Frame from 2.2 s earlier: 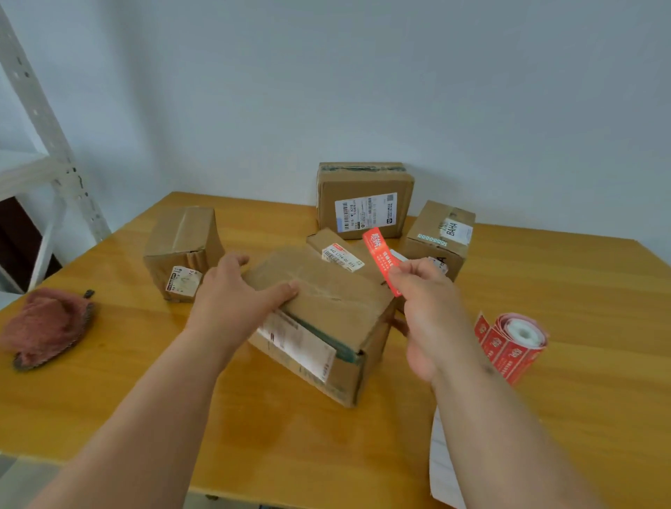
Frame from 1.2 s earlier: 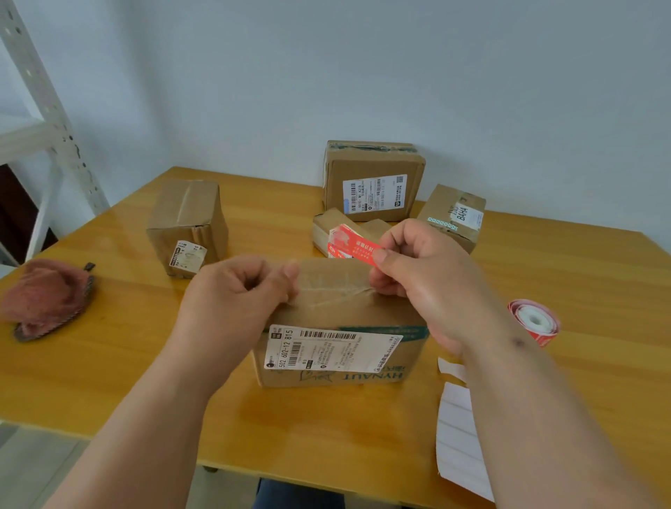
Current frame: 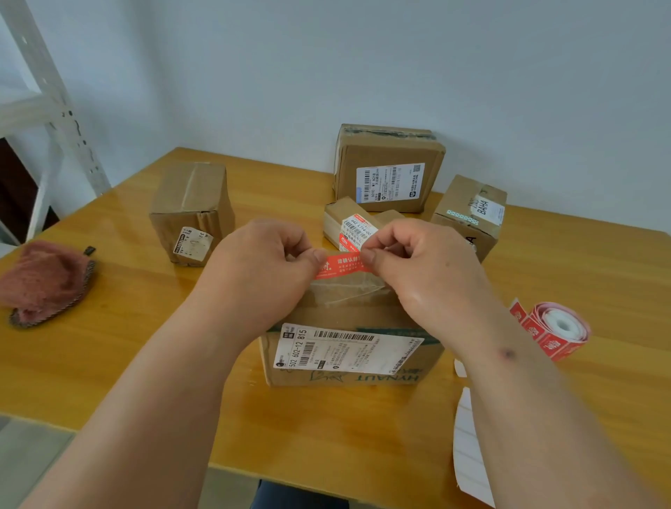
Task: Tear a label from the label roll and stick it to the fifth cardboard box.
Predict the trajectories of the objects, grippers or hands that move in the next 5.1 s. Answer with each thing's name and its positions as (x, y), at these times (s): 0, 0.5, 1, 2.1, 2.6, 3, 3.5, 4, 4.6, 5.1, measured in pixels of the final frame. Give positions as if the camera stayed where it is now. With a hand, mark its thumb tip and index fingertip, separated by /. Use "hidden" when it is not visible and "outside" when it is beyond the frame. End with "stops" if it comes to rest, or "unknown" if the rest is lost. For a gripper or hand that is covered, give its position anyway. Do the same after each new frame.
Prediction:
HYNAUT cardboard box: (348, 327) (348, 327) (348, 327) (348, 327) (348, 327) (348, 327) (348, 327) (348, 327) (348, 327) (357, 314)
red label: (341, 263) (346, 280) (346, 285) (345, 284) (350, 284) (346, 284) (349, 284) (349, 284) (349, 284) hidden
left hand: (327, 243)/(313, 271) (335, 253)/(315, 271) (340, 262)/(316, 275) (307, 257)/(301, 236) (319, 252)/(313, 238) (302, 270)/(317, 245) (270, 269)/(294, 236) (318, 276)/(300, 246) (318, 275)/(296, 243) (293, 294)/(259, 236)
right hand: (356, 243)/(356, 251) (360, 262)/(362, 249) (356, 266)/(356, 253) (380, 264)/(373, 247) (382, 258)/(384, 240) (380, 271)/(382, 249) (420, 264)/(403, 253) (382, 282)/(407, 255) (399, 277)/(409, 250) (428, 281)/(446, 248)

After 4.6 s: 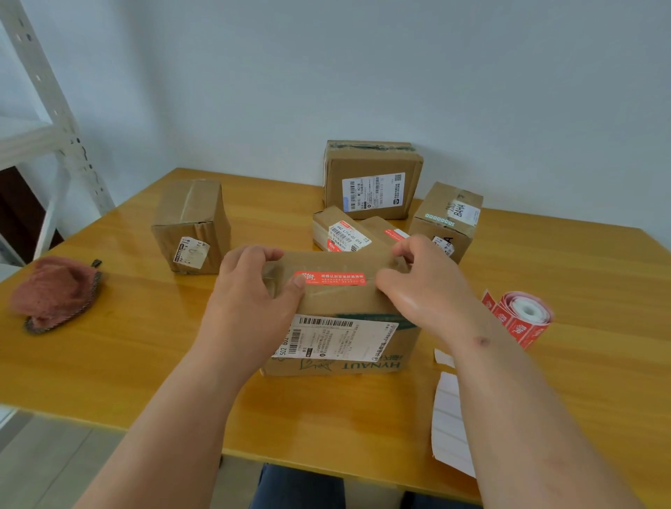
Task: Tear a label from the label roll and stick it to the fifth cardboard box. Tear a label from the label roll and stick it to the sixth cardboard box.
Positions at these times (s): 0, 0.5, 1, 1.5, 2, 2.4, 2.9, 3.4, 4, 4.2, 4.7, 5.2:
HYNAUT cardboard box: (337, 316) (337, 305) (326, 300) (339, 308) stops
sheet of red labels: (451, 426) (451, 426) (451, 426) (451, 426) (492, 392) (518, 418) (494, 320) (511, 372) (486, 379) (487, 359) (496, 392) (484, 411)
left hand: (301, 271)/(281, 245) (278, 287)/(248, 238) (261, 252)/(264, 245) (294, 257)/(283, 220) (402, 323)/(414, 300) (439, 384)/(456, 329) (450, 373)/(455, 368) (469, 352)/(446, 302) (477, 338)/(472, 342) (474, 335)/(464, 332) (498, 335)/(486, 312) (468, 351)/(461, 373)
right hand: (374, 271)/(383, 247) (396, 271)/(414, 244) (386, 286)/(392, 264) (419, 269)/(419, 274) (445, 439)/(443, 423) (525, 376)/(546, 396) (524, 331)/(529, 307) (535, 355)/(544, 362) (511, 335)/(499, 316) (505, 344)/(480, 333) (491, 340)/(473, 351) (465, 359)/(470, 367)

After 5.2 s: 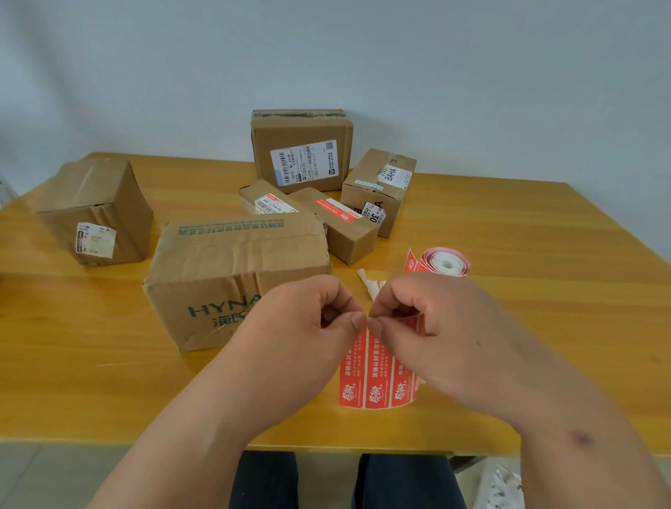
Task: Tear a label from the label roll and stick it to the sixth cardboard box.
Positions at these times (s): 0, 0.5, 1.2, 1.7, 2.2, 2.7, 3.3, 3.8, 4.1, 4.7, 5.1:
sheet of red labels: (377, 363) (377, 358) (371, 358) (374, 363) (369, 354) (375, 357) (386, 361) (385, 358) (392, 364) (398, 354) (406, 353)
red label: (352, 369) (352, 365) (346, 364) (346, 368) (342, 358) (344, 355) (350, 341) (349, 342) (348, 343) (351, 333) (353, 328)
left hand: (367, 307)/(360, 329) (363, 305)/(359, 336) (362, 303)/(365, 334) (361, 308)/(363, 329) (369, 304)/(373, 319) (370, 314)/(373, 295) (369, 304)/(368, 272) (374, 310)/(357, 263) (372, 310)/(355, 264) (366, 308)/(349, 268) (369, 310)/(351, 257)
right hand: (360, 314)/(370, 322) (358, 317)/(369, 326) (368, 315)/(360, 324) (378, 322)/(359, 302) (357, 324)/(378, 334) (364, 326)/(365, 304) (350, 334)/(380, 345) (353, 334)/(393, 344) (355, 349)/(371, 343) (359, 330)/(400, 351) (364, 343)/(381, 321)

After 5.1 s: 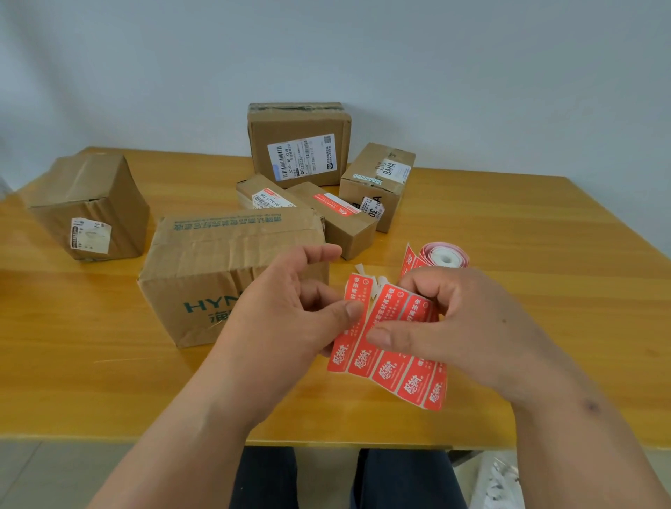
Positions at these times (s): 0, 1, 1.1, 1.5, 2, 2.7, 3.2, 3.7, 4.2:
sheet of red labels: (404, 348) (398, 348) (397, 347) (394, 342) (397, 328) (413, 318) (385, 350) stops
red label: (350, 323) (349, 314) (350, 313) (342, 304) (335, 289) (312, 275) (345, 299) (340, 284) (362, 275)
left hand: (366, 304)/(348, 251) (359, 317)/(329, 228) (359, 315)/(327, 223) (354, 306)/(308, 216) (347, 289)/(297, 203) (318, 270)/(260, 194) (347, 292)/(310, 218) (344, 287)/(313, 216) (358, 295)/(344, 269)
right hand: (362, 338)/(378, 316) (358, 333)/(376, 327) (358, 336)/(373, 330) (363, 331)/(386, 330) (378, 320)/(385, 314) (394, 304)/(402, 296) (374, 275)/(385, 273) (346, 331)/(350, 343) (367, 311)/(361, 326)

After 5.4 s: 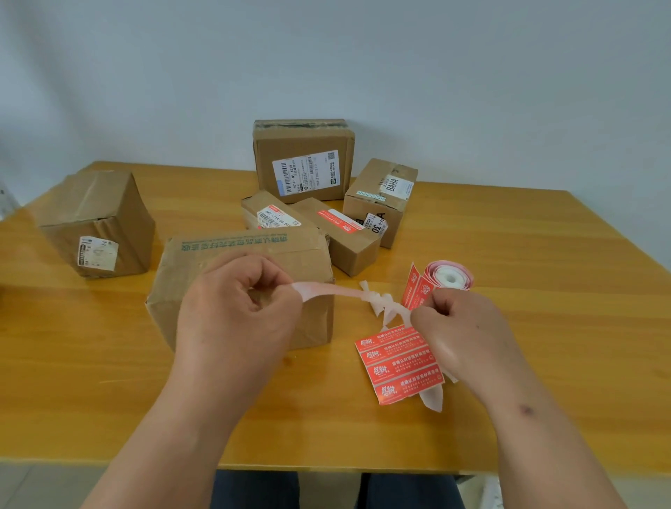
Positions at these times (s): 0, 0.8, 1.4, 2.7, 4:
red label: (327, 290) (328, 272) (329, 255) (226, 236) (236, 252)
left hand: (282, 286)/(295, 299) (322, 280)/(321, 295) (293, 257)/(302, 260) (222, 230)/(219, 213) (206, 237)/(206, 216)
right hand: (419, 308)/(436, 329) (311, 312)/(319, 281) (361, 261)/(365, 257) (265, 212)/(285, 181) (263, 228)/(253, 233)

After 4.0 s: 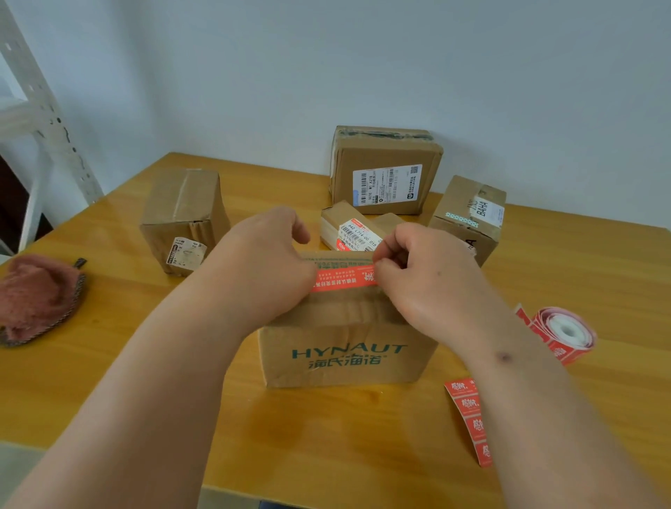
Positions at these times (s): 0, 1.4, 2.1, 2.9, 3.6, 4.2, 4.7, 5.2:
HYNAUT cardboard box: (346, 323) (346, 323) (346, 323) (346, 323) (362, 324) (366, 324) (338, 264) (299, 184)
red label: (344, 278) (349, 285) (352, 288) (350, 285) (356, 283) (358, 371) (344, 220) (283, 143)
left hand: (315, 259)/(315, 236) (319, 266)/(302, 250) (350, 264)/(326, 238) (317, 254)/(311, 230) (320, 335)/(316, 258) (277, 242)/(287, 266) (263, 264)/(268, 226) (286, 242)/(276, 204)
right hand: (376, 256)/(367, 261) (384, 261)/(388, 244) (351, 271)/(375, 247) (382, 253)/(390, 246) (403, 340)/(410, 261) (435, 334)/(435, 262) (367, 333)/(435, 212) (295, 273)/(330, 195)

